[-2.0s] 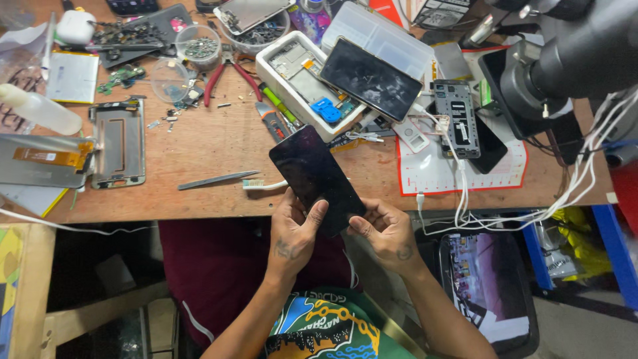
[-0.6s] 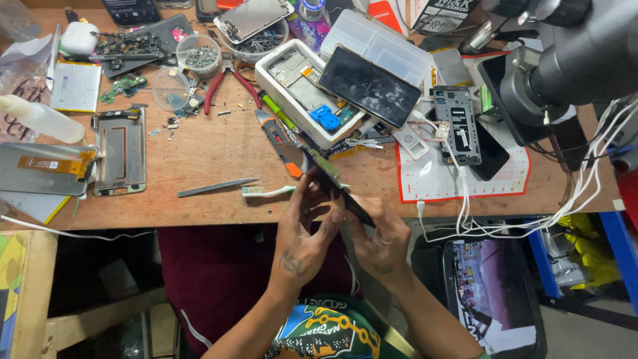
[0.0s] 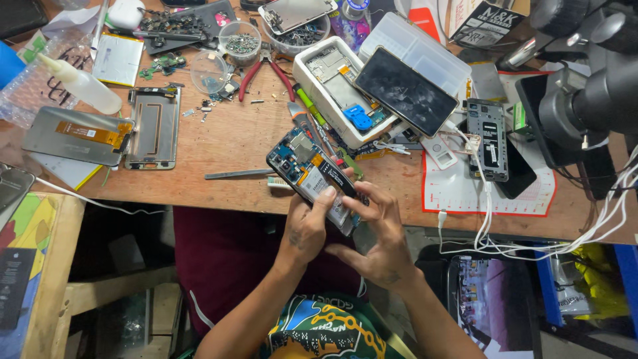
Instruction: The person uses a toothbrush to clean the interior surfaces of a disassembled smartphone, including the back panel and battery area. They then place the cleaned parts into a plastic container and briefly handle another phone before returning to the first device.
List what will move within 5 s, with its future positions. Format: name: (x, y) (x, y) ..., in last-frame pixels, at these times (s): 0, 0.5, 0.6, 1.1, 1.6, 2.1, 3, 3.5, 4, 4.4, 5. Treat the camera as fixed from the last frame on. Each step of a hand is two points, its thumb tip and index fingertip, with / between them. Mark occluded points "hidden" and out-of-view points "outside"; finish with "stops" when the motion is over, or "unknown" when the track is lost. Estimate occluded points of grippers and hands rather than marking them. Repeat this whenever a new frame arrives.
black smartphone with exposed battery and circuit board: (317, 181) (328, 186) (328, 185) (332, 183) (328, 181) (338, 178) (341, 191) (319, 203) (316, 203) (317, 204) (325, 200)
left hand: (330, 189)/(344, 169) (332, 193)/(348, 178) (334, 193)/(345, 185) (326, 190)/(339, 184) (327, 187)/(338, 179) (336, 193)/(345, 183) (333, 225)/(354, 186) (328, 228)/(335, 217) (326, 225)/(334, 219) (327, 226)/(336, 219) (336, 221)/(344, 214)
right hand: (333, 247)/(350, 200) (369, 212)/(357, 201) (368, 212)/(356, 200) (384, 204)/(361, 197) (369, 219)/(358, 195) (359, 225)/(358, 196) (363, 239)/(347, 205) (343, 246)/(341, 225) (340, 248)/(338, 227) (343, 248)/(339, 228) (343, 244)/(347, 222)

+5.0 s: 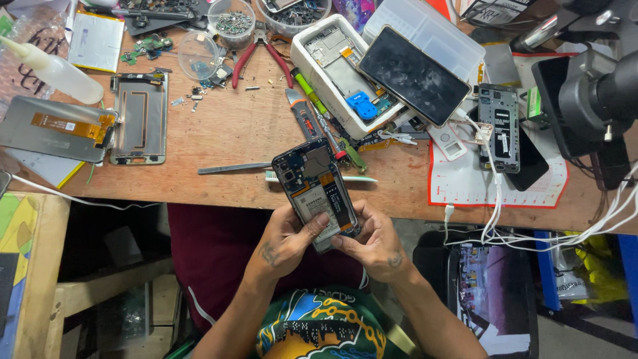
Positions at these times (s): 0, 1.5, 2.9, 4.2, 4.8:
black smartphone with exposed battery and circuit board: (315, 194) (330, 170) (327, 168) (390, 201) (400, 217)
left hand: (326, 218)/(335, 209) (335, 185)/(342, 178) (333, 188)/(339, 183) (382, 222)/(385, 214) (395, 236)/(396, 233)
right hand: (334, 240)/(338, 217) (389, 191)/(397, 157) (408, 127)/(431, 64) (406, 118)/(425, 51) (405, 120)/(434, 51)

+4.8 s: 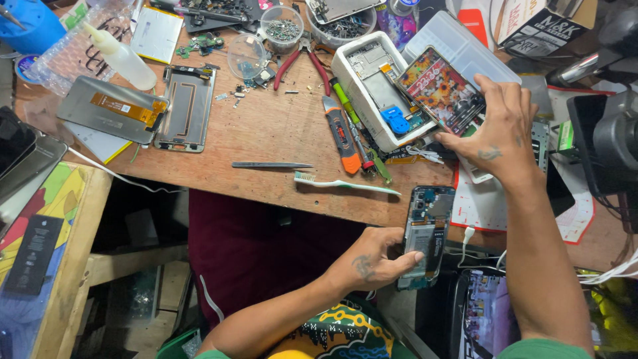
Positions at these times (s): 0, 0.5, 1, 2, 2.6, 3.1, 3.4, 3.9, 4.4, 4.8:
black smartphone with exposed battery and circuit board: (426, 236) (388, 195) (377, 187) (375, 185) stops
left hand: (419, 255)/(420, 252) (390, 217)/(395, 206) (382, 208)/(388, 203) (380, 205)/(386, 201) stops
right hand: (439, 141)/(478, 77) (445, 153)/(494, 84) (480, 173)/(532, 117) (464, 162)/(486, 149) (455, 176)/(471, 166) (491, 173)/(502, 171) (492, 166)/(506, 161) (485, 150)/(497, 143) stops

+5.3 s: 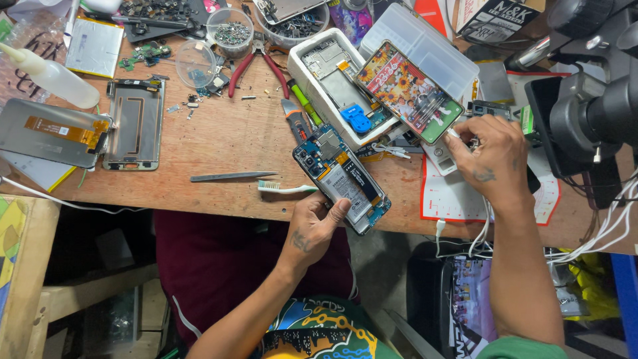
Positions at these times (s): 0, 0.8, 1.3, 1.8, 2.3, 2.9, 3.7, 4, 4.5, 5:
black smartphone with exposed battery and circuit board: (341, 179) (342, 171) (340, 171) (341, 172) (341, 173) (342, 173) (359, 166) (368, 174) (368, 178) (363, 183)
white charging cable: (456, 137) (432, 215) (410, 222) (403, 223) (401, 223) (401, 224) (472, 249) (490, 256) (485, 260) (472, 250)
left hand: (347, 202)/(356, 198) (349, 195)/(356, 196) (349, 191)/(355, 192) (350, 193)/(356, 194) (350, 194)/(356, 196) (352, 194)/(358, 199) (367, 185)/(370, 186) (375, 193)/(378, 187) (386, 198)/(372, 165) (364, 196)/(346, 183)
right hand: (445, 138)/(456, 135) (418, 212)/(430, 204) (397, 221)/(407, 212) (390, 222)/(399, 212) (389, 222)/(398, 211) (386, 220)/(396, 211) (373, 219)/(392, 186) (396, 214)/(406, 189) (393, 219)/(406, 199) (388, 217)/(388, 202)

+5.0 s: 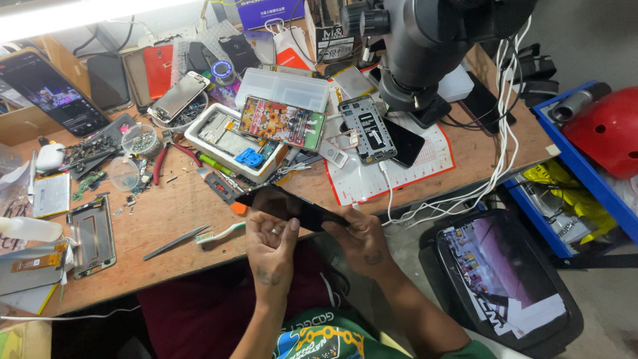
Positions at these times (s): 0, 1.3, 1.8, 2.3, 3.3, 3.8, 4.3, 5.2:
black smartphone with exposed battery and circuit board: (291, 208) (278, 214) (280, 215) (292, 220) (305, 210) (307, 215) stops
white charging cable: (391, 221) (338, 239) (335, 239) (391, 230) (347, 236) (403, 222) (343, 236) (332, 246)
left hand: (295, 218)/(278, 215) (286, 230)/(287, 229) (289, 231)/(289, 227) (299, 235)/(298, 225) (304, 239)/(296, 217) (302, 251)/(294, 219) (305, 250)/(297, 220) (299, 214)/(287, 212)
right hand: (326, 227)/(320, 214) (332, 221)/(331, 212) (329, 201)/(326, 195) (316, 222)/(307, 208) (334, 215)/(329, 204) (337, 223)/(334, 211) (339, 214)/(336, 203) (339, 215)/(339, 203)

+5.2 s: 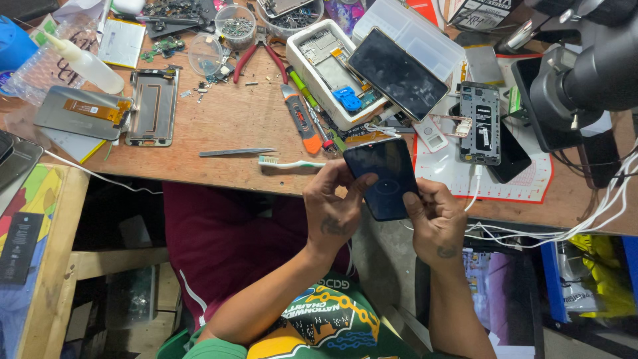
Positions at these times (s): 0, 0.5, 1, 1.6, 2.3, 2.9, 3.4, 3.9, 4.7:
white charging cable: (409, 228) (407, 232) (405, 229) (453, 221) stops
left hand: (376, 177)/(364, 169) (369, 177)/(365, 162) (366, 181)/(365, 164) (355, 181)/(354, 169) (335, 177)/(337, 171) (330, 174)/(335, 169) (333, 177)/(333, 176) stops
right hand: (407, 195)/(410, 183) (409, 194)/(410, 182) (408, 195)/(409, 184) (371, 214)/(387, 164) (370, 214)/(393, 157) (382, 214)/(386, 157) (387, 212)/(387, 161) (387, 215)/(387, 163) (387, 212)/(385, 157)

